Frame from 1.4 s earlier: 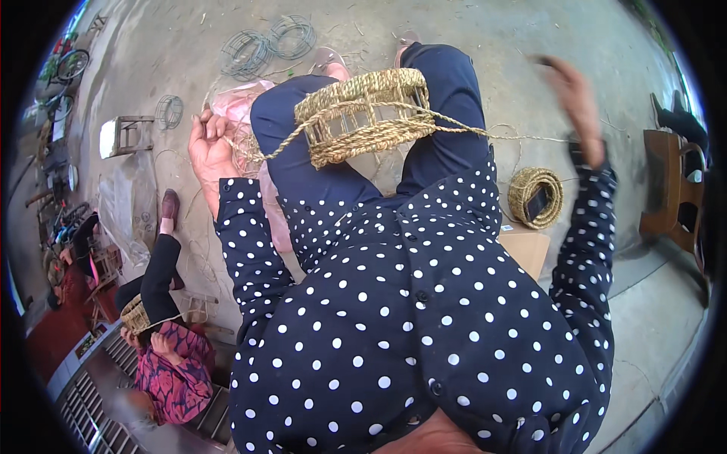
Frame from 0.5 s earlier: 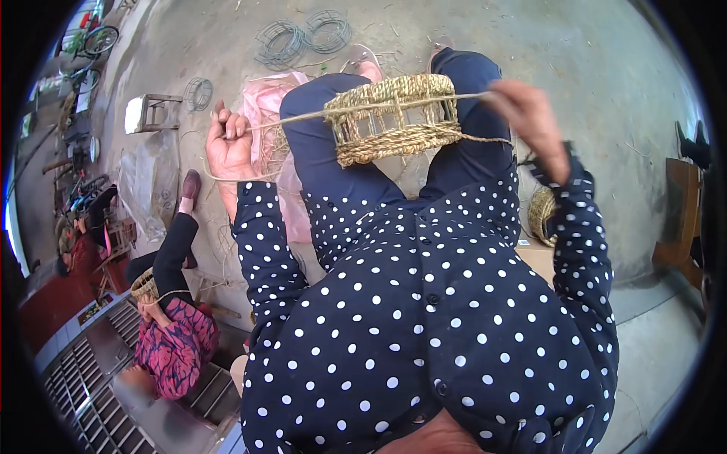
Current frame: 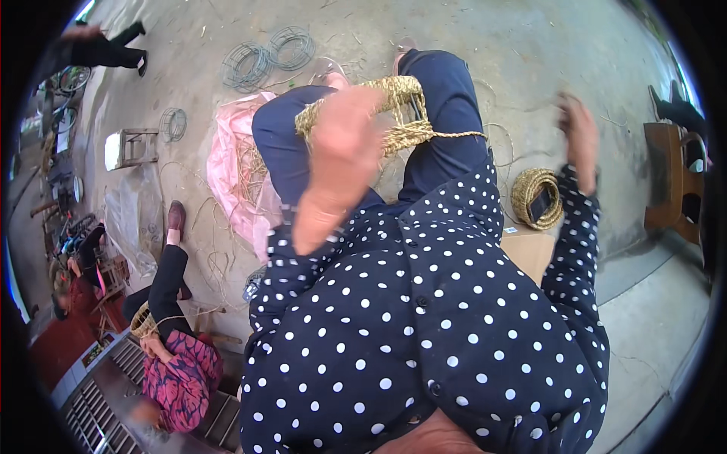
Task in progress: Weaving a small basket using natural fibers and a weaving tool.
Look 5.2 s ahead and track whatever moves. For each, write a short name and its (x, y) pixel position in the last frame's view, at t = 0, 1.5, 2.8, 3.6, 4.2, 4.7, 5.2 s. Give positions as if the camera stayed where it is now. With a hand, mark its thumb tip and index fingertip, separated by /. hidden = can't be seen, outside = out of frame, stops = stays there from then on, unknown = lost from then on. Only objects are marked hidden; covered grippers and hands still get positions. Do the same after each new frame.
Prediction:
partly woven straw basket: (384, 116) (376, 115) (398, 111) (387, 111) (374, 116) (379, 114) (387, 111)
long twisted straw cord: (460, 134) (454, 153) (464, 151) (450, 146) (450, 144) (461, 170) (481, 109)
left hand: (376, 118)/(375, 93) (373, 159)/(357, 146) (348, 159)/(331, 154) (328, 140)/(331, 142) (305, 157)/(325, 154) (302, 152)/(328, 152) (301, 150)/(329, 151)
right hand: (567, 113)/(562, 102) (564, 105)/(558, 93) (646, 161)/(638, 158) (642, 150)/(641, 137) (494, 94)/(494, 92) (590, 104)/(587, 96) (624, 147)/(619, 141)

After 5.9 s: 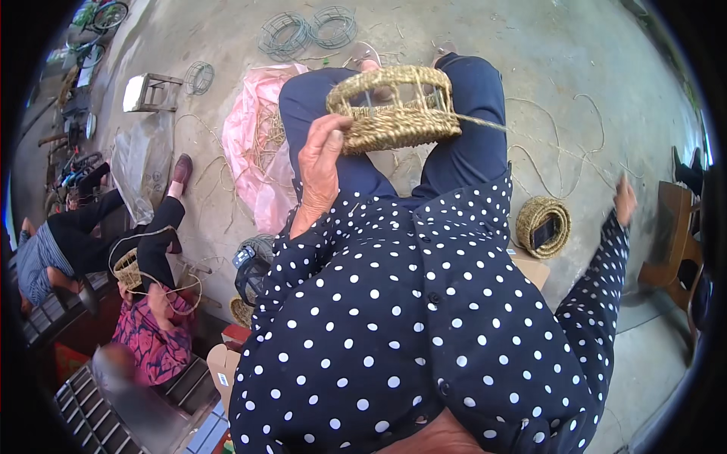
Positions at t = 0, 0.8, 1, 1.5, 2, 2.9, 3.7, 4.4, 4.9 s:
long twisted straw cord: (488, 124) (478, 126) (469, 108) (534, 142) (506, 152) (456, 163) (472, 108) (524, 146) (513, 127)
left hand: (334, 136)/(342, 125) (400, 143)/(400, 114) (411, 139)/(413, 108) (451, 124)/(453, 106) (414, 149)/(402, 121) (415, 153)/(402, 108) (394, 154)/(378, 106) (414, 16)/outside (259, 131)/(241, 106)
right hand: (610, 164)/(607, 168) (505, 121)/(481, 118) (496, 122)/(471, 118) (592, 177)/(588, 172) (611, 143)/(609, 127) (420, 116)/(418, 116) (603, 154)/(597, 154) (577, 196)/(575, 196) (583, 170)/(580, 167)

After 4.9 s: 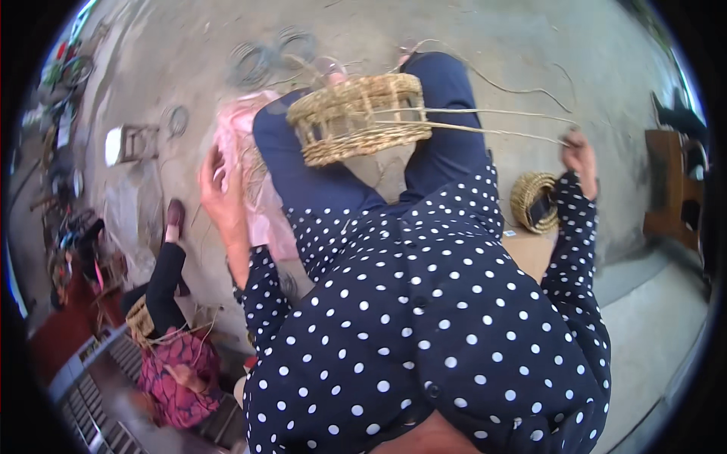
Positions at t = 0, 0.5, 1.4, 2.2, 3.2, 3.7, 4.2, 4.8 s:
partly woven straw basket: (359, 118) (352, 115) (352, 123) (342, 124) (342, 124) (342, 124) (349, 117) (357, 118)
long twisted straw cord: (483, 112) (455, 146) (493, 127) (423, 110) (423, 113) (427, 97) (457, 138) (498, 114)
left hand: (242, 165)/(222, 145) (371, 164)/(357, 127) (386, 92)/(355, 69) (168, 156)/(174, 138) (206, 122)/(200, 122) (168, 145)/(165, 137) (409, 149)/(413, 119) (402, 153)/(397, 133)
right hand: (572, 139)/(569, 136) (570, 131)/(572, 117) (559, 156)/(558, 146) (542, 116)/(540, 108) (641, 133)/(638, 124) (515, 95)/(514, 91) (526, 95)/(517, 90) (411, 114)/(418, 119)

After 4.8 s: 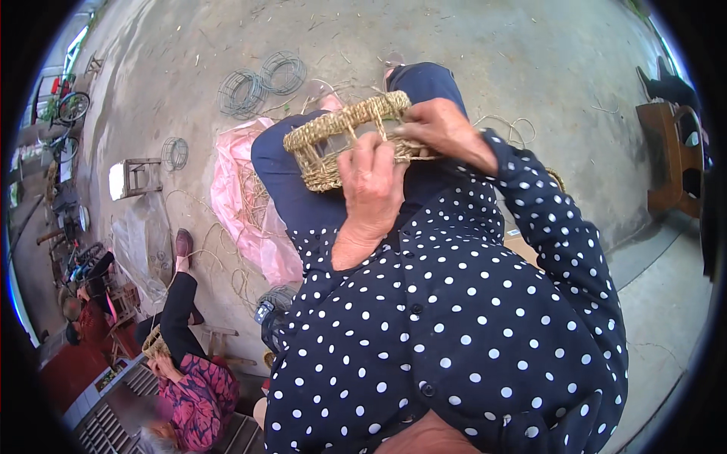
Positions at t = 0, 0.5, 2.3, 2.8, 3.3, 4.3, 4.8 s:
partly woven straw basket: (351, 137) (358, 140) (358, 137) (338, 148) (360, 134) (355, 138) (351, 141)
long twisted straw cord: (486, 119) (444, 170) (429, 156) (435, 144) (461, 119) (416, 119) (437, 123)
left hand: (398, 168)/(392, 149) (371, 172)/(350, 164) (320, 173)/(308, 175) (291, 174)/(297, 172) (283, 170)/(306, 170) (280, 176)/(304, 174) (292, 173)/(305, 168)
right hand: (401, 128)/(408, 133) (639, 150)/(635, 144) (433, 106)/(427, 85) (625, 131)/(628, 124) (598, 91)/(592, 79) (435, 117)/(440, 116) (558, 97)/(557, 81)

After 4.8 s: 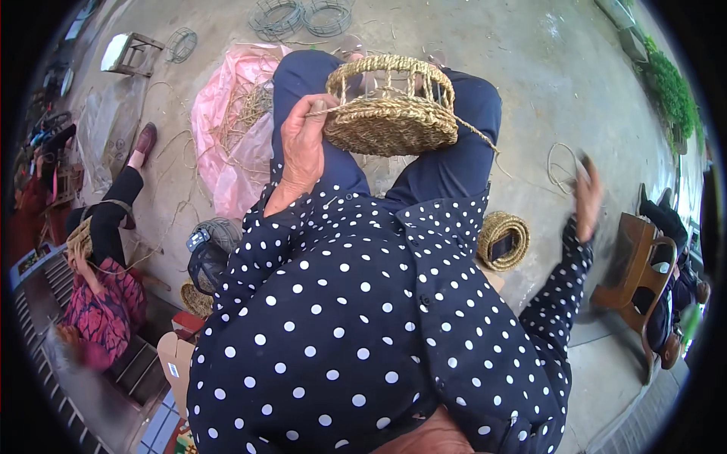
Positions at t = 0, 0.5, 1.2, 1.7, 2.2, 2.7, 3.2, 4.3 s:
partly woven straw basket: (391, 106) (402, 107) (383, 124) (384, 110) (386, 121) (382, 106) (370, 108) (379, 117)
long twisted straw cord: (479, 135) (487, 125) (485, 142) (471, 178) (429, 182) (491, 134) (456, 160) (479, 159)
left hand: (318, 105)/(331, 107) (350, 118)/(351, 99) (383, 167)/(396, 130) (422, 162)/(430, 133) (416, 165)/(423, 153) (338, 110)/(345, 110) (366, 141)/(368, 120) (217, 59)/(218, 57)
right hand: (575, 175)/(581, 162) (520, 140)/(518, 144) (551, 145)/(537, 136) (591, 190)/(595, 173) (421, 130)/(419, 142) (558, 136)/(547, 135) (563, 204)/(563, 201) (607, 266)/(606, 268)

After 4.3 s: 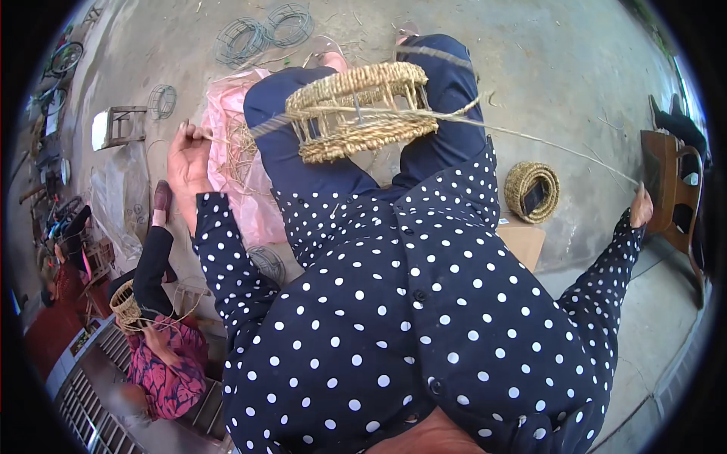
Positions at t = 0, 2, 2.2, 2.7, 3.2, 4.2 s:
partly woven straw basket: (361, 111) (358, 110) (362, 101) (375, 100) (358, 115) (369, 96)
long twisted straw cord: (466, 121) (460, 135) (467, 129) (461, 121) (427, 109) (472, 99)
left hand: (188, 120)/(187, 118) (354, 88)/(351, 70) (346, 87)/(343, 70) (369, 114)/(370, 95) (414, 150)/(412, 143) (314, 113)/(325, 117)
right hand: (635, 182)/(634, 184) (543, 67)/(539, 68) (442, 87)/(436, 84) (544, 100)/(543, 105) (433, 95)/(423, 85) (636, 162)/(638, 150)

